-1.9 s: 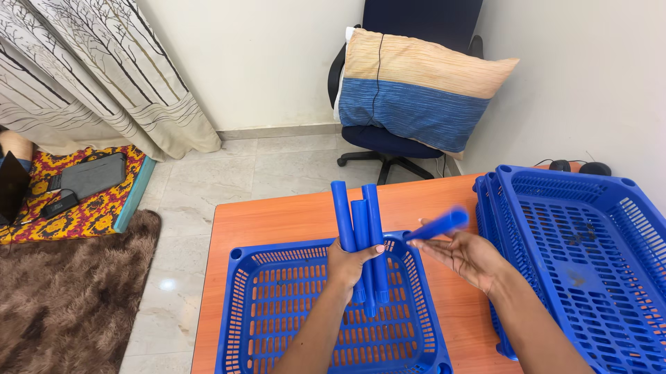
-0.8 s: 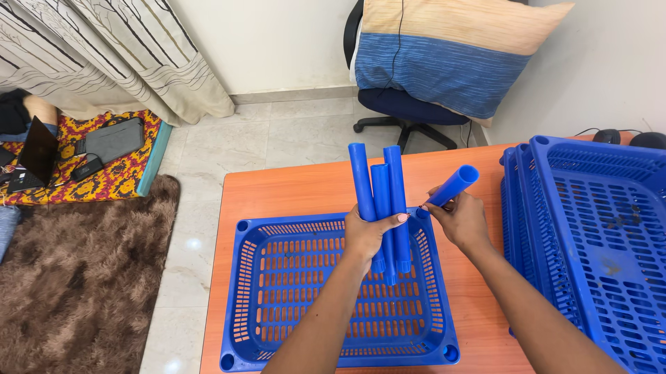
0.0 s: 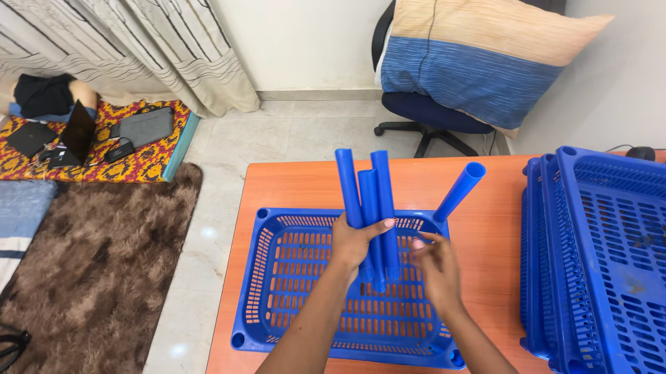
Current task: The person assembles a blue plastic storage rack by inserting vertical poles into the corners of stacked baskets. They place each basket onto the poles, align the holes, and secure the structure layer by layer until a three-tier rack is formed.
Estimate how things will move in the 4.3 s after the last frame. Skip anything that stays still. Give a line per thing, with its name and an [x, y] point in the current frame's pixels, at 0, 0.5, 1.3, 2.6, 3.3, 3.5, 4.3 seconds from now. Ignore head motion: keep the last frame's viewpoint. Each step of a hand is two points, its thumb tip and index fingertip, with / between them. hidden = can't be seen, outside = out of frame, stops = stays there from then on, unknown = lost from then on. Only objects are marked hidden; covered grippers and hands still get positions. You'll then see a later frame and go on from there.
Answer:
blue plastic pole: [386, 213] [343, 225] [243, 203] [245, 191] [238, 183] stops
blue plastic pole: [373, 229] [283, 258] [193, 274] [174, 247] [174, 288] [191, 308] [182, 346]
blue plastic pole: [354, 210] [270, 238] [209, 246] [206, 225] [195, 257] [205, 271] [162, 308]
left hand: [392, 222]/[380, 213] [309, 242]/[303, 234] [239, 249]/[239, 240] [235, 236]/[239, 217] [226, 268]/[232, 249] [233, 289]/[241, 268] [190, 352]/[191, 324]
right hand: [414, 249]/[423, 238] [329, 258]/[336, 231] [266, 209]/[274, 197] [275, 209]/[278, 196] [243, 316]/[250, 271] [233, 335]/[250, 282] [227, 342]/[229, 319]

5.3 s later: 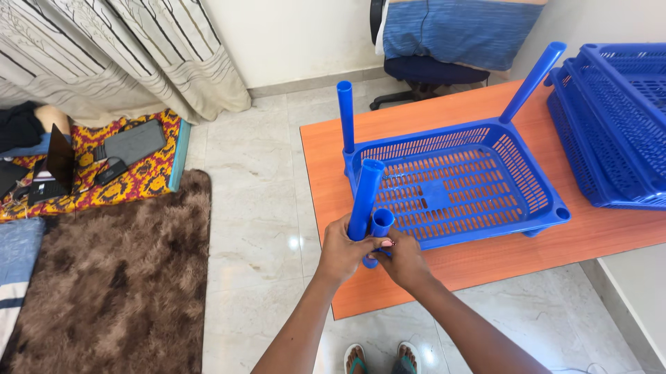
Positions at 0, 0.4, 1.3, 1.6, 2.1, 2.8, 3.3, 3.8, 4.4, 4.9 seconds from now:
blue plastic pole: [379, 231] [393, 224] stops
blue plastic pole: [362, 206] [322, 197] outside outside [628, 165] [626, 160] [606, 169] [603, 166] [592, 167] [665, 178]
left hand: [388, 242]/[376, 230] [360, 201]/[349, 192] [603, 194]/[594, 172] [601, 187]/[588, 167] [569, 190]/[559, 174] [568, 187]/[553, 176] [562, 193]/[550, 184] [559, 195]/[545, 182] [548, 198]/[535, 184] [526, 171]/[534, 159]
right hand: [372, 255]/[373, 238] [399, 247]/[405, 214] [551, 211]/[556, 187] [556, 200]/[556, 175] [538, 202]/[536, 178] [536, 203]/[531, 180] [528, 211]/[534, 202] [524, 209]/[529, 198] [518, 209]/[522, 189] [614, 179]/[610, 164]

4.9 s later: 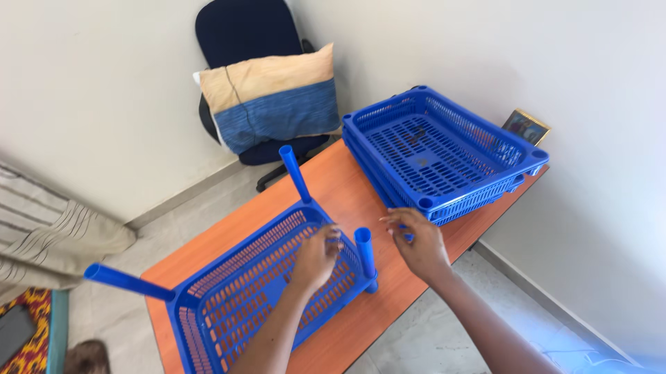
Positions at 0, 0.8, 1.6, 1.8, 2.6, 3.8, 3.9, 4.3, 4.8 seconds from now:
blue perforated plastic basket: [435, 151] [427, 163] [305, 136] [240, 182] [211, 227] [225, 255] [225, 258] [230, 255] [233, 262]
left hand: [335, 243]/[339, 227] [385, 166]/[374, 169] [255, 166]/[249, 186] [173, 245]/[185, 259] [175, 306]/[198, 293] [198, 317]/[213, 303] [199, 321]/[215, 305] [202, 313]/[215, 300] [203, 320]/[219, 307]
right hand: [394, 229]/[384, 217] [480, 161]/[495, 144] [366, 81]/[352, 61] [296, 104]/[278, 84] [291, 114]/[275, 91] [365, 191]/[363, 208] [365, 195]/[365, 213] [366, 187]/[365, 206] [366, 195]/[362, 210]

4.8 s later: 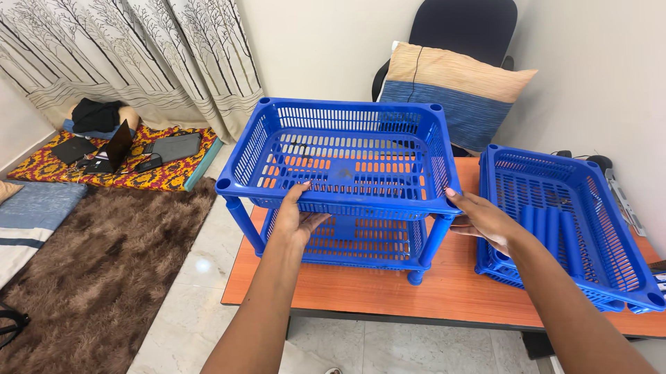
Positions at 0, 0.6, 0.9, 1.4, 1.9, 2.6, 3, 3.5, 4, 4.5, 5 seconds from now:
blue perforated plastic basket: [343, 163] [343, 166] [342, 168] [340, 159] [337, 156] [334, 157] [337, 154] [343, 150] [358, 145] [368, 162] [368, 162]
left hand: [306, 182]/[314, 187] [304, 182]/[313, 187] [305, 180]/[315, 187] [214, 190]/[231, 186] [237, 171]/[257, 188] [239, 172]/[262, 189] [238, 174]/[261, 192] [241, 175]/[262, 194] [260, 174]/[264, 195] [256, 167]/[261, 181] [264, 102]/[272, 118]
right hand: [450, 189]/[439, 202] [444, 191]/[444, 203] [442, 194]/[450, 196] [328, 191]/[333, 179] [255, 204]/[240, 166] [265, 194]/[240, 175] [268, 197]/[244, 179] [264, 205]/[254, 169] [276, 215]/[265, 185] [269, 197]/[287, 163] [287, 138]/[302, 122]

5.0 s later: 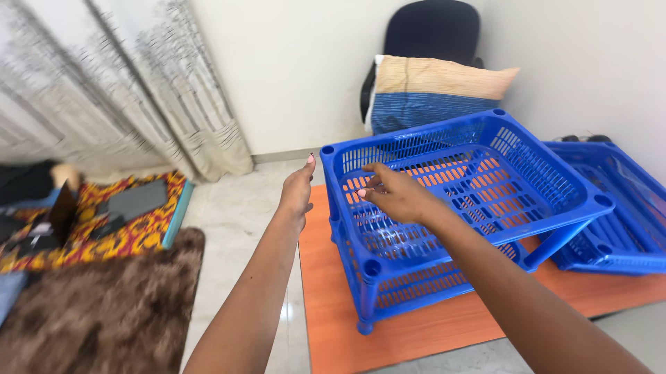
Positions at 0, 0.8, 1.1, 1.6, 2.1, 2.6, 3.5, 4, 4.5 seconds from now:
blue perforated plastic basket: [453, 192] [422, 208] [419, 205] [421, 206] [431, 214] [421, 213] [412, 216] [412, 207] [413, 207]
left hand: [312, 158]/[309, 171] [341, 156]/[354, 174] [347, 163]/[349, 182] [371, 152]/[366, 150] [449, 158]/[463, 124] [461, 157]/[471, 130] [483, 169]/[474, 136] [531, 247]/[544, 198] [535, 224]/[553, 203]
right hand: [364, 194]/[365, 170] [342, 204]/[343, 168] [338, 203]/[341, 170] [365, 183]/[374, 160] [488, 173]/[495, 139] [478, 162]/[485, 133] [496, 168]/[495, 148] [561, 202]/[543, 205] [561, 206]/[545, 208]

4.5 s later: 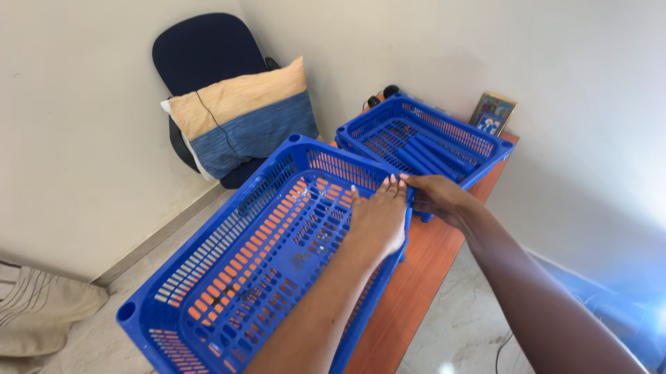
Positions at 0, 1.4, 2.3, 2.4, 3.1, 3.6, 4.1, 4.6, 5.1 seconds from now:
blue perforated plastic basket: [281, 260] [265, 273] stops
bunch of blue plastic poles: [425, 159] [425, 159] [413, 179] [414, 181] [431, 141] [382, 112] [290, 193] [268, 197] [264, 183]
blue plastic pole: [445, 155] [445, 155] [429, 171] [430, 173] [448, 131] [406, 90] [314, 165] [310, 194] [286, 136]
left hand: [395, 211]/[399, 180] [442, 165]/[414, 158] [423, 183]/[398, 202] [424, 182]/[399, 200] [452, 151]/[429, 148] [408, 127]/[386, 123] [325, 195]/[307, 191] [302, 197]/[285, 195] [295, 185]/[281, 185]
right hand: [407, 176]/[398, 182] [448, 165]/[450, 157] [430, 196]/[434, 182] [432, 198]/[435, 185] [448, 166]/[437, 160] [412, 143]/[389, 132] [331, 211]/[311, 170] [299, 153]/[298, 151] [284, 135]/[283, 131]

